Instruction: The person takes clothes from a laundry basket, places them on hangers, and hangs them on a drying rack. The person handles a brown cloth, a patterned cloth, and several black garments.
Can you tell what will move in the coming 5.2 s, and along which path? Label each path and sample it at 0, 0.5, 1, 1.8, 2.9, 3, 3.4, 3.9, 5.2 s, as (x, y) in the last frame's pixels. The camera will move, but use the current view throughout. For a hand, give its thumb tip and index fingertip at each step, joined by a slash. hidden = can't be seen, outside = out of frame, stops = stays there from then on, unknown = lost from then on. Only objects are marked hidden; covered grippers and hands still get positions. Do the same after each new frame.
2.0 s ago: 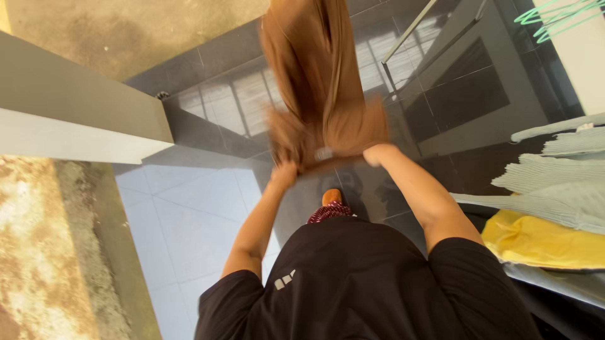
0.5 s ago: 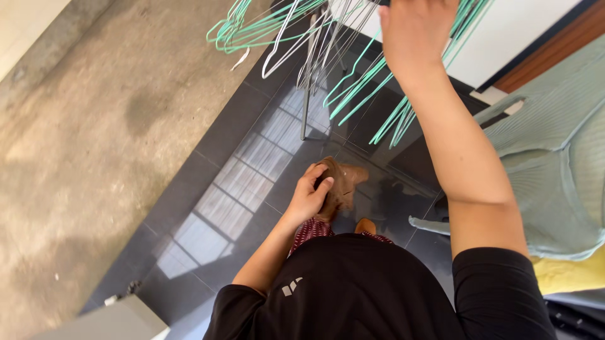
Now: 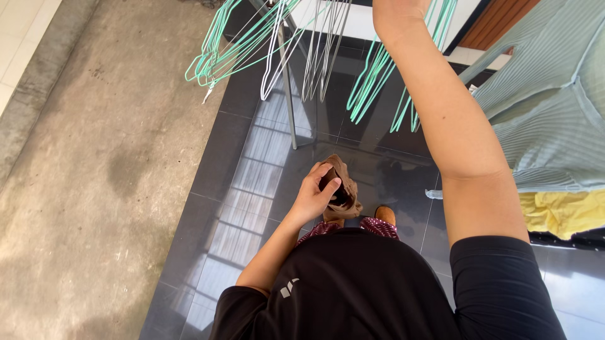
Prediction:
brown shirt: (342, 189) (313, 181) (339, 173) (374, 184) (331, 160) (326, 160) (334, 173) (396, 204) (435, 289)
green plastic hanger: hidden hidden (421, 117) (393, 100) (370, 129) (363, 117) (399, 199) (453, 251) (480, 286)
left hand: (337, 180)/(333, 168) (317, 168)/(314, 156) (336, 161)/(337, 153) (396, 161)/(394, 144) (328, 139)/(329, 132) (323, 140)/(324, 133) (328, 149)/(331, 145) (431, 241)/(449, 236) (432, 287)/(412, 250)

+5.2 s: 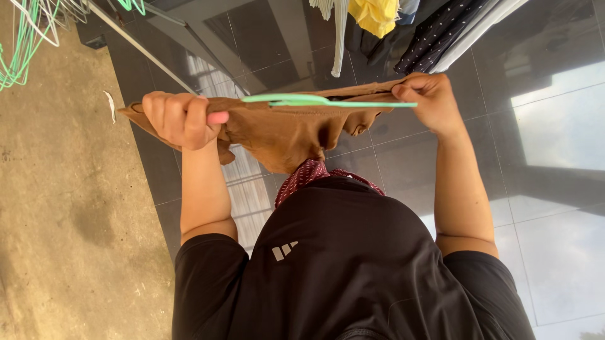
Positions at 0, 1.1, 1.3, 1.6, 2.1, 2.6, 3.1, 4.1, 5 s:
brown shirt: (284, 127) (294, 15) (287, 4) (269, 36) (270, 61) (309, 52) (313, 24) outside outside
green plastic hanger: (317, 101) outside outside outside (225, 27) outside outside outside outside
left hand: (230, 116)/(205, 97) (199, 10)/(190, 0) (196, 8)/(186, 2) (129, 38)/(132, 31) (106, 69)/(108, 62) (195, 23)/(212, 27) (209, 13)/(222, 18) (289, 46)/outside (332, 15)/outside
right hand: (396, 88)/(397, 95) (387, 1)/outside (399, 10)/outside (399, 28)/(403, 6) (450, 50)/(457, 46) (460, 35)/(467, 45) (461, 54)/(461, 66) outside outside

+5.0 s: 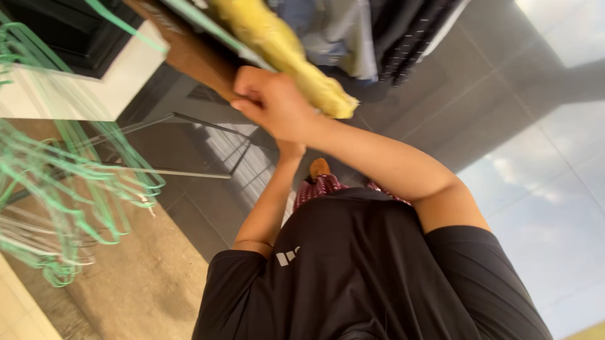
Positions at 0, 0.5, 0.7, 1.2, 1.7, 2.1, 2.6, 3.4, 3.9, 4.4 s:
brown shirt: (200, 59) (260, 98) (272, 93) hidden hidden hidden hidden hidden hidden hidden
left hand: (294, 113)/(281, 94) (314, 125)/(313, 120) (356, 104)/(365, 109) outside/(509, 2) outside outside outside outside outside outside
right hand: (236, 103)/(246, 92) (385, 171)/(365, 169) (409, 131)/(392, 122) outside outside outside outside outside outside outside

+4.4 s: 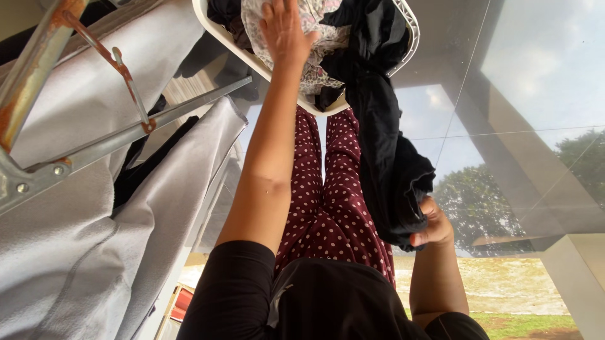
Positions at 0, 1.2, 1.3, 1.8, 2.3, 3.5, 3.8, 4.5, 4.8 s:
leopard-patterned cloth: (307, 42) (300, 265) (320, 268) (304, 248) (300, 289) outside outside outside outside
black garment: (386, 142) (319, 87) (319, 87) (319, 87) (319, 87) hidden hidden hidden hidden
dark brown garment: hidden (298, 109) (323, 115) (504, 107) (319, 33) (305, 24) stops
left hand: (314, 32)/outside (310, 254)/(319, 247) (322, 274)/(329, 271) (297, 280)/(304, 270) (300, 294)/(279, 286) outside outside outside outside
right hand: (413, 243)/(407, 227) (325, 124)/(308, 112) (349, 136)/(336, 120) (537, 154)/(509, 107) (314, 134)/(319, 82) unknown

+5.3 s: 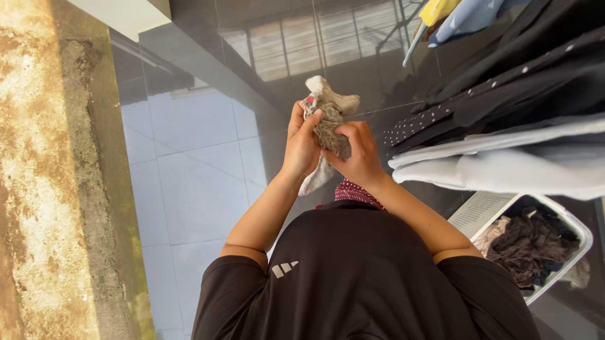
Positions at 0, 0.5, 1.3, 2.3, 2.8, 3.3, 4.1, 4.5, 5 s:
leopard-patterned cloth: (327, 121) (356, 67) outside outside outside outside outside outside outside
left hand: (318, 112)/(317, 101) (338, 76)/(328, 71) outside outside outside outside outside outside outside
right hand: (323, 151)/(338, 132) (373, 48)/(364, 35) outside outside unknown

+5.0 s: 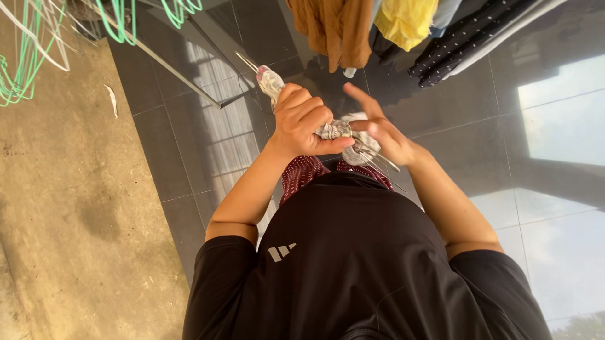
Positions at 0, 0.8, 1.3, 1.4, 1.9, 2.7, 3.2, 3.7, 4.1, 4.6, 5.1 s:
leopard-patterned cloth: (331, 129) (341, 106) (324, 88) (319, 87) (323, 73) outside outside outside outside hidden hidden
silver wire hanger: (331, 130) (333, 106) (330, 67) (334, 45) (330, 44) outside hidden hidden hidden hidden hidden
left hand: (358, 139)/(321, 124) (322, 107)/(283, 99) (243, 38)/(240, 35) (232, 26)/(232, 27) (241, 23)/(232, 11) (313, 51)/(283, 0) (348, 78)/(332, 48) (473, 127)/(478, 103) (522, 80)/(521, 64) outside outside
right hand: (369, 126)/(347, 127) (397, 119)/(405, 105) (390, 104)/(417, 84) (409, 102)/(429, 69) (428, 93)/(423, 102) outside (339, 95)/(332, 81) (521, 133)/(515, 125) outside outside outside

